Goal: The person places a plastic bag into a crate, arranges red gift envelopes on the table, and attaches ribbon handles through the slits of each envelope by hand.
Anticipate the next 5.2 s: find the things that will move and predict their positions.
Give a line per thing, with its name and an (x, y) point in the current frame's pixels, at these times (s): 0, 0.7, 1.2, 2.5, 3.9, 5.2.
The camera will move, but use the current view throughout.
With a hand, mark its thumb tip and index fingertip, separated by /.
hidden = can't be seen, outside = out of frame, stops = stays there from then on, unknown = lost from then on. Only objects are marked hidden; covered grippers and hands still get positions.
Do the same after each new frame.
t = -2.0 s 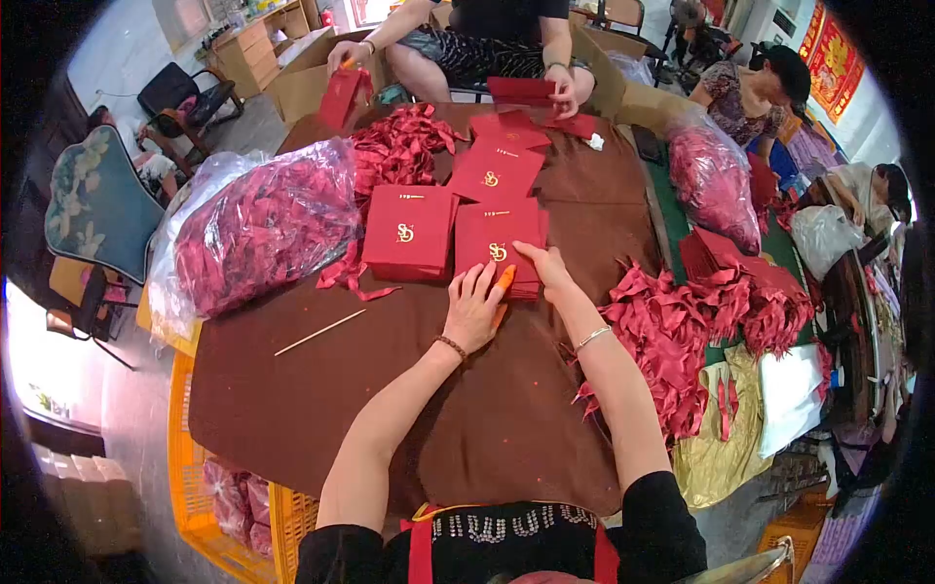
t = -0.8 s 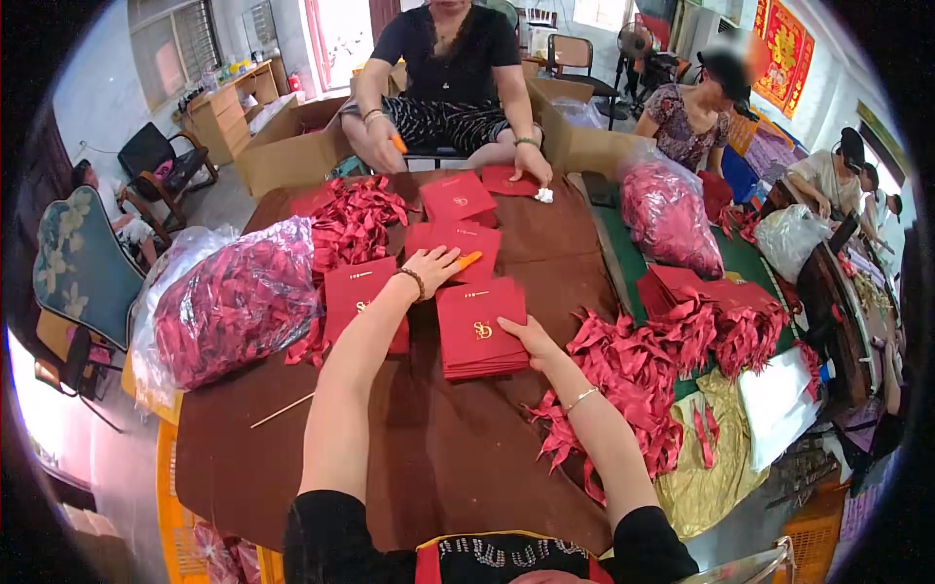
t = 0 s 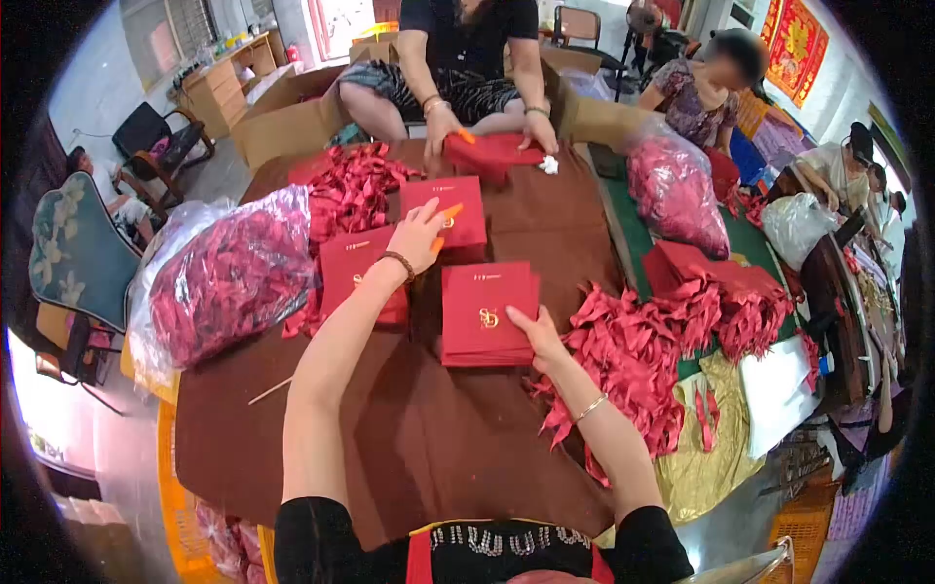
stack of red gift envelopes: (489, 315) (490, 382) (481, 406) (499, 455) (486, 461) (499, 466)
stack of red gift envelopes: (444, 213) (460, 264) stops
left hand: (440, 243)/(451, 208) (468, 368)/(439, 318) (472, 418)/(447, 357) (454, 372)/(468, 364) (453, 482)/(426, 458) (468, 459)/(471, 425)
right hand: (509, 308)/(517, 302) (513, 386)/(528, 354) (492, 411)/(522, 352) (515, 428)/(504, 397) (509, 452)/(518, 422) (634, 364)/(635, 338)

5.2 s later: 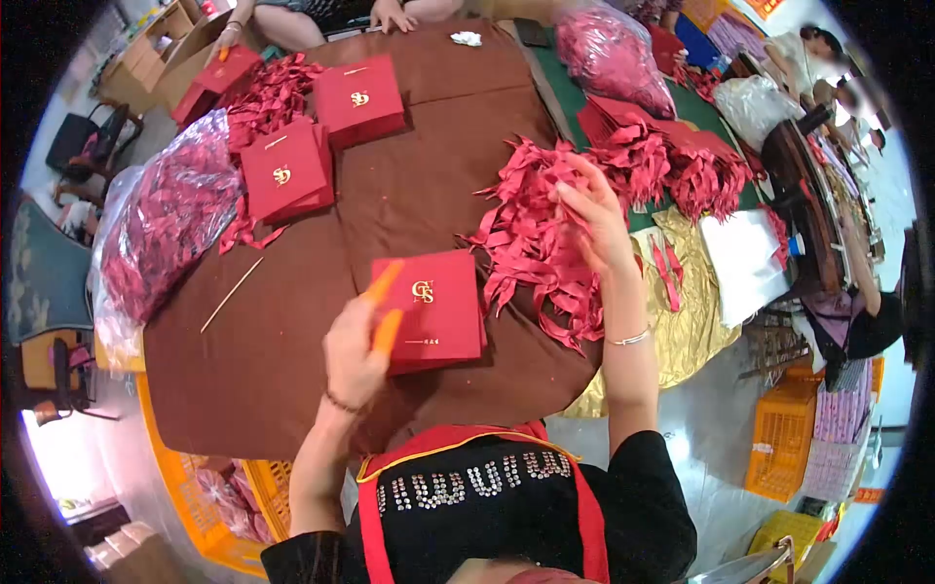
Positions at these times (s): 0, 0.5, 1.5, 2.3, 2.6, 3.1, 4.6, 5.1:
stack of red gift envelopes: (428, 310) (428, 310) (428, 310) (428, 310) (423, 309) (420, 312) (430, 281) (430, 281)
single red gift envelope with gold logo: hidden hidden hidden hidden hidden (409, 312) (414, 352) (414, 362)
red ribbon handle: (562, 204) (497, 244) (436, 227) (326, 323) (330, 317) (330, 310) (306, 329) (312, 337)
red ribbon handle: hidden hidden (537, 195) (428, 204) (440, 207) stops
left hand: (394, 315)/(386, 272) (484, 262)/(496, 246) (372, 153)/(381, 150) (344, 251)/(358, 232) (320, 294)/(332, 279) (320, 303)/(314, 279) (372, 331)/(368, 317) (376, 329)/(370, 318)
right hand: (562, 189)/(560, 165) (490, 196)/(492, 180) (551, 190)/(551, 168) (437, 247)/(435, 233) (447, 291)/(460, 252) (449, 296)/(460, 257) (453, 324)/(461, 293) (460, 338)/(463, 318)

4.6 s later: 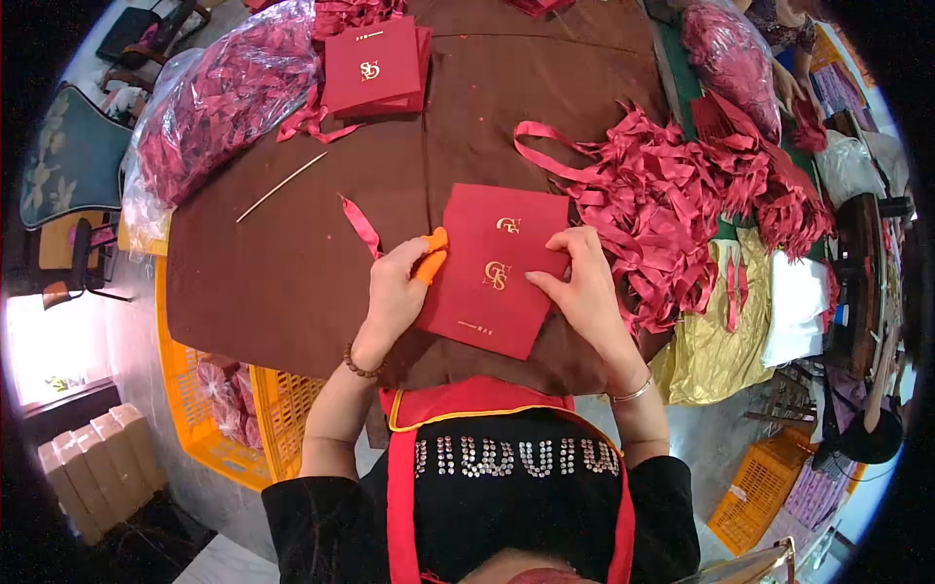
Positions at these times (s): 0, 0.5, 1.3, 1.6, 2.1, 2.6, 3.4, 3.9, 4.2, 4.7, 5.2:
single red gift envelope with gold logo: (489, 296) (486, 307) (502, 307) (506, 307) (506, 309) (507, 308) (509, 258) (485, 276) stops
red ribbon handle: (370, 241) (375, 250) (421, 253) (423, 239) (430, 240) (434, 240) (449, 203) stops
left hand: (441, 259)/(440, 243) (444, 258)/(441, 244) (519, 264)/(524, 250) (516, 252)/(518, 236) (517, 260)/(516, 222) (520, 263)/(513, 220) (434, 194)/(468, 159) (439, 256)/(539, 216) (464, 266)/(531, 202) (539, 345)/(539, 219) (544, 362)/(540, 226)
right hand: (535, 276)/(554, 245) (539, 293)/(548, 272) (546, 277)/(549, 259) (547, 276)/(549, 258) (543, 279)/(546, 260) (542, 275)/(545, 263) (561, 240)/(574, 210) (540, 222)/(511, 216) (539, 236)/(545, 224) (550, 269)/(549, 243) (551, 270)/(550, 251)

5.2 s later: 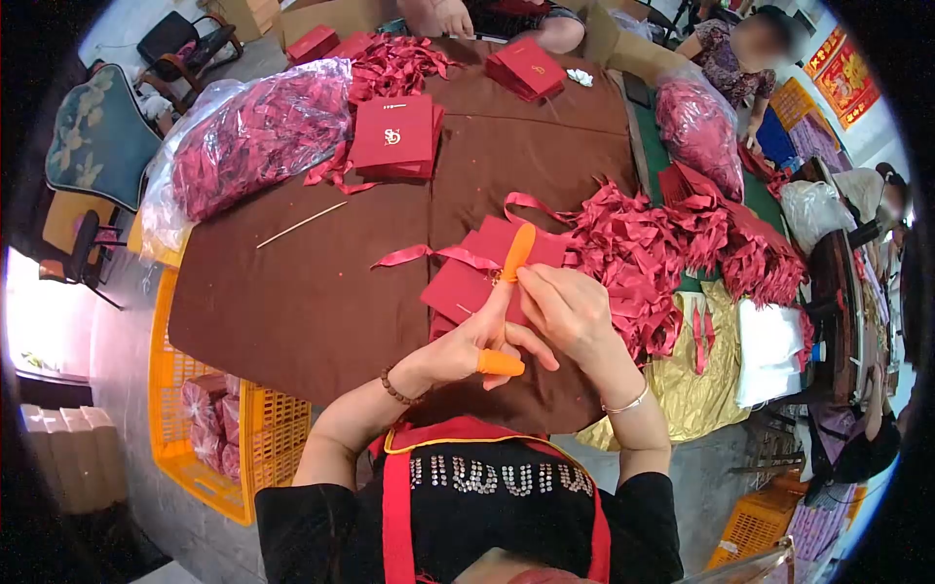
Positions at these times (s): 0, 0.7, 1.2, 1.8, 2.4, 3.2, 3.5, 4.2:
left hand: (521, 359)/(520, 261) (522, 356)/(523, 267) (509, 303)/(519, 262) (491, 276)/(500, 251) (482, 275)/(488, 250) (491, 301)/(493, 281) (505, 303)/(502, 268) (515, 335)/(500, 245)
right hand: (528, 291)/(526, 272) (530, 291)/(528, 275) (521, 290)/(523, 281) (510, 291)/(513, 276) (516, 263)/(514, 256) (506, 288)/(494, 274) (513, 275)/(513, 248) (513, 278)/(512, 262)

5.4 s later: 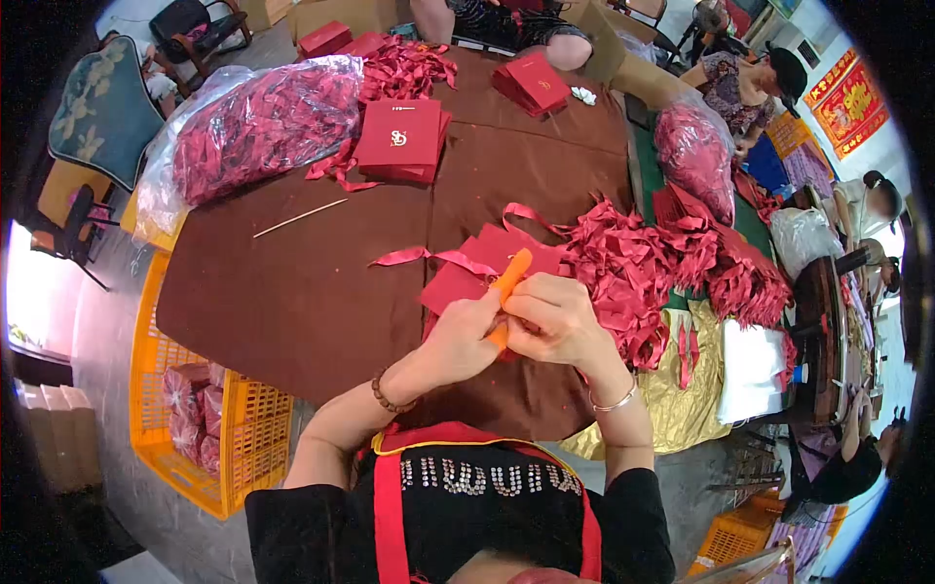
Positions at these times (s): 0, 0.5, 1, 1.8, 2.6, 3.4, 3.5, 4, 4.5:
left hand: (502, 326)/(517, 270) (491, 309)/(502, 279) (495, 316)/(499, 299) (501, 314)/(506, 292) (491, 294)/(494, 280) (492, 306)/(516, 261) (511, 334)/(540, 267) (525, 350)/(541, 271) (540, 295)/(505, 216)
right hand: (513, 319)/(510, 311) (535, 271)/(536, 258) (512, 276)/(511, 265) (504, 302)/(501, 295) (522, 292)/(523, 281) (520, 309)/(526, 294) (529, 286)/(532, 269) (508, 303)/(507, 290) (542, 301)/(523, 285)

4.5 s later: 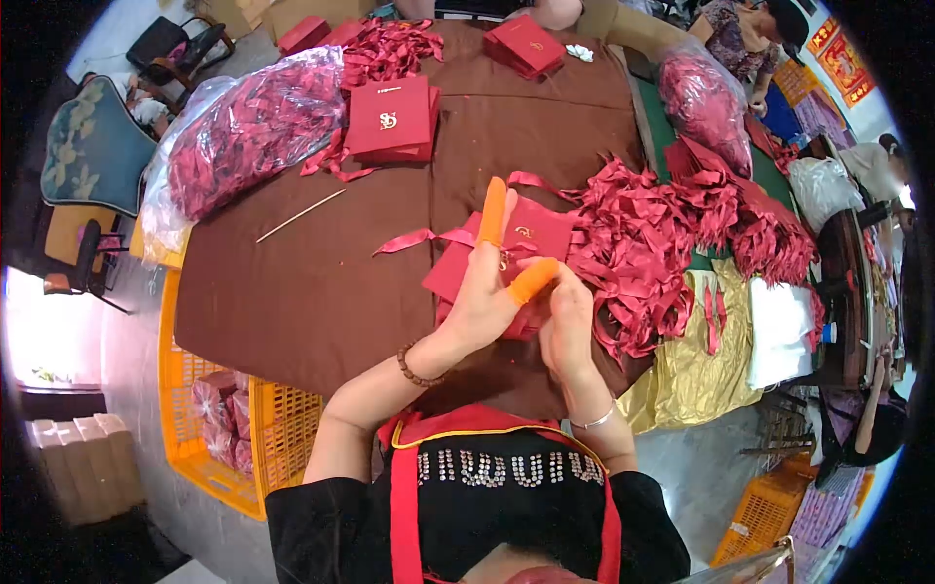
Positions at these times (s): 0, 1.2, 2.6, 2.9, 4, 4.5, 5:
single red gift envelope with gold logo: (473, 274) (502, 278) (501, 295) (504, 296) (488, 323) stops
red ribbon handle: (447, 235) (470, 240) (432, 249) (433, 248) (447, 340) (449, 339) (444, 333)
left hand: (546, 272)/(498, 189) (475, 238)/(472, 206) (518, 285)/(513, 275) (507, 289)/(511, 278) (502, 287)/(503, 289) (517, 289)/(514, 291) (518, 258)/(514, 262)
right hand: (548, 279)/(527, 262) (561, 252)/(567, 239) (542, 287)/(550, 271) (539, 290)/(545, 276) (527, 307)/(527, 296) (537, 303)/(538, 291) (534, 305)/(535, 293)

